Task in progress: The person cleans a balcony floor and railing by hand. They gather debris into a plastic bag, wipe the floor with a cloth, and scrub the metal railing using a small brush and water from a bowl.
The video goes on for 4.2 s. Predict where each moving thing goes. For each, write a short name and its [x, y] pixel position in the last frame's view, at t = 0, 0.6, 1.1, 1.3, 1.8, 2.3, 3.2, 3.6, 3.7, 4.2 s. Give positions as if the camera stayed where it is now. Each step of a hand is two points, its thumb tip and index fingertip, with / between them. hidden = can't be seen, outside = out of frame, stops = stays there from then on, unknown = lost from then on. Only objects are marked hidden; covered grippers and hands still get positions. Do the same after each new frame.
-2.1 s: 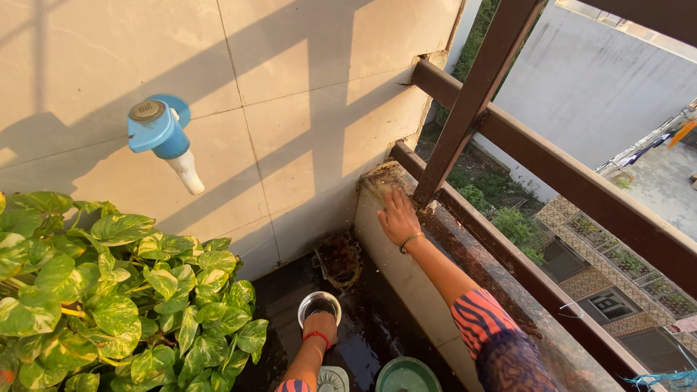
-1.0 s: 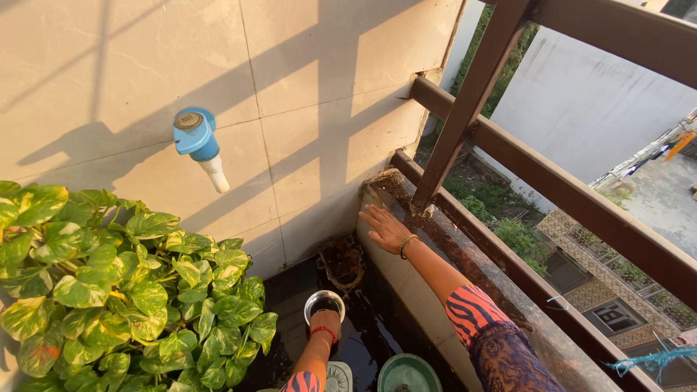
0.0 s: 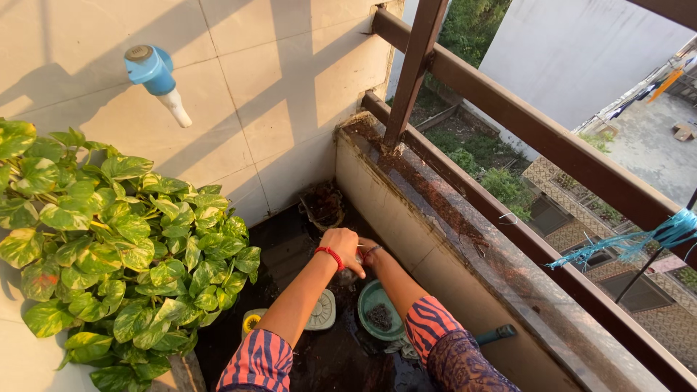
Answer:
small steel pot: [343, 270] [283, 249] stops
dark wire scrubber: [379, 317] [369, 308] [377, 286] [390, 252] [436, 257] [489, 263] [578, 329] [415, 168] [413, 168] [510, 267]
left hand: [358, 275]/[344, 253] [298, 250]/[292, 249] [304, 256]/[291, 243] [308, 247]/[291, 230] [313, 244]/[295, 232] [310, 242]/[294, 234] [312, 239]/[297, 215] [309, 237]/[297, 212] [313, 233]/[299, 208] [408, 210]/[403, 184]
right hand: [345, 231]/[339, 234] [373, 314]/[362, 304] [375, 282]/[373, 276] [395, 246]/[388, 240] [421, 211]/[423, 194] [483, 271]/[474, 252] [571, 323]/[578, 301] [417, 169]/[432, 166] [412, 172]/[426, 160] [499, 273]/[512, 249]

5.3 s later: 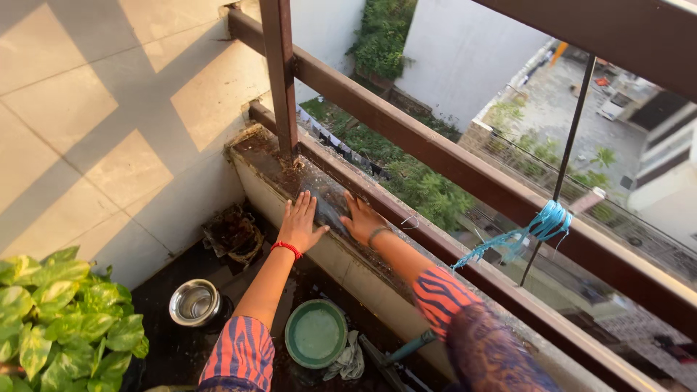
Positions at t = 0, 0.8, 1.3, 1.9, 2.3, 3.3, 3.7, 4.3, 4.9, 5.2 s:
dark wire scrubber: [351, 207] [310, 176] [426, 269] [350, 231] [295, 183] [393, 242] [436, 267] [420, 197] hidden hidden
left hand: [326, 223]/[310, 191] [325, 235]/[299, 178] [322, 227]/[288, 175] [314, 227]/[278, 175] [313, 228]/[282, 177] [321, 218]/[288, 175] [315, 206]/[284, 178] [322, 214]/[296, 181] [329, 216]/[304, 180] [330, 215]/[304, 179]
right hand: [345, 222]/[352, 197] [307, 188]/[317, 169] [412, 270]/[431, 252] [356, 239]/[339, 226] [302, 197]/[297, 186] [380, 242]/[388, 225] [420, 271]/[426, 248] [414, 209]/[413, 192] [376, 168]/[370, 168] [440, 219]/[433, 215]

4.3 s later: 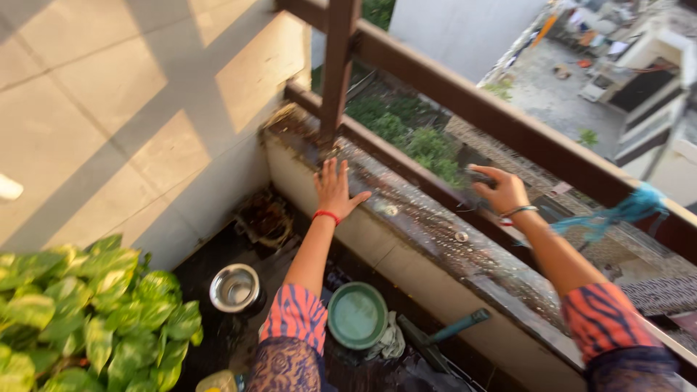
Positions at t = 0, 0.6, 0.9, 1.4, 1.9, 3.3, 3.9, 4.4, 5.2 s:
dark wire scrubber: [479, 180] hidden hidden hidden hidden hidden hidden hidden [444, 161]
left hand: [372, 194]/[342, 159] [383, 196]/[355, 158] [383, 196]/[355, 157] [383, 197]/[356, 156] [383, 195]/[355, 155] [386, 193]/[358, 152] stops
right hand: [473, 191]/[471, 174] [418, 148]/[412, 148] [488, 202]/[478, 198] [451, 176]/[449, 176] [417, 155]/[410, 153] [376, 119]/[369, 119] [384, 129]/[376, 127] [374, 120]/[365, 119] [441, 175]/[441, 166]

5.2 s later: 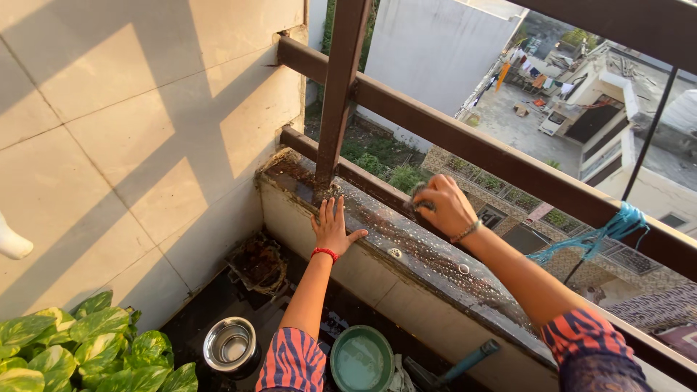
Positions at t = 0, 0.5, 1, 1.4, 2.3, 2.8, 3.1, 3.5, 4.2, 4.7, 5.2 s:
dark wire scrubber: [420, 198] [347, 178] [397, 205] [366, 199] [377, 181] [348, 170] [335, 179] [331, 174] [337, 170] [334, 175] [322, 162]
right hand: [419, 212]/[418, 203] [355, 194]/[352, 186] [404, 218]/[393, 211] [372, 214]/[371, 206] [373, 192]/[367, 174] [351, 186]/[348, 180] [337, 185]/[340, 183] [340, 182]/[342, 180] [339, 182]/[339, 178] [332, 186]/[332, 181] [317, 169]/[317, 165]

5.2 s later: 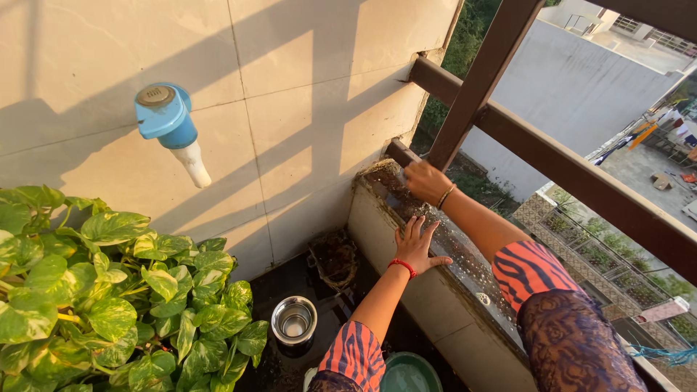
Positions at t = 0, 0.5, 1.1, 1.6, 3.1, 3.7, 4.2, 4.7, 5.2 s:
dark wire scrubber: [421, 181] [414, 168] [410, 197] [401, 187] [454, 140] [431, 176] [413, 200] [399, 195] [421, 225]
left hand: [450, 263]/[434, 222] [450, 254]/[404, 215] [448, 256]/[394, 221] stops
right hand: [414, 185]/[415, 182] [420, 192]/[421, 190] [410, 203]/[411, 197] [408, 206]/[410, 202] [455, 154]/[456, 141] [427, 184]/[427, 172] [417, 205]/[418, 199] [397, 200]/[402, 191] [426, 238]/[420, 220]

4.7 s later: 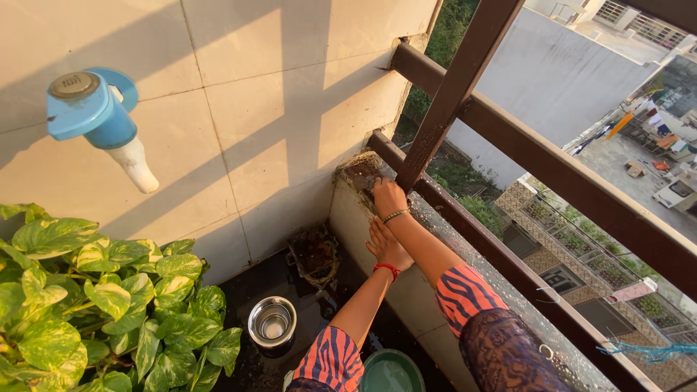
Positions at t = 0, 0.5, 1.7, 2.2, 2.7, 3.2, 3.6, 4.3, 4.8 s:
dark wire scrubber: [378, 186] [401, 216] [448, 234] [413, 215] [469, 286] [386, 365] [390, 361] [424, 223] [486, 287]
left hand: [423, 244]/[374, 213] [423, 250]/[374, 213] [402, 225]/[370, 211] [398, 227]/[375, 213] [399, 227]/[371, 215] [409, 224]/[369, 211] [405, 219]/[367, 206] stops
right hand: [376, 191]/[381, 182] [407, 229]/[400, 211] [425, 233]/[441, 217] [413, 222]/[411, 206] [456, 297]/[460, 280] [387, 382]/[378, 364] [393, 370]/[386, 359] [422, 237]/[432, 221] [461, 291]/[486, 280]

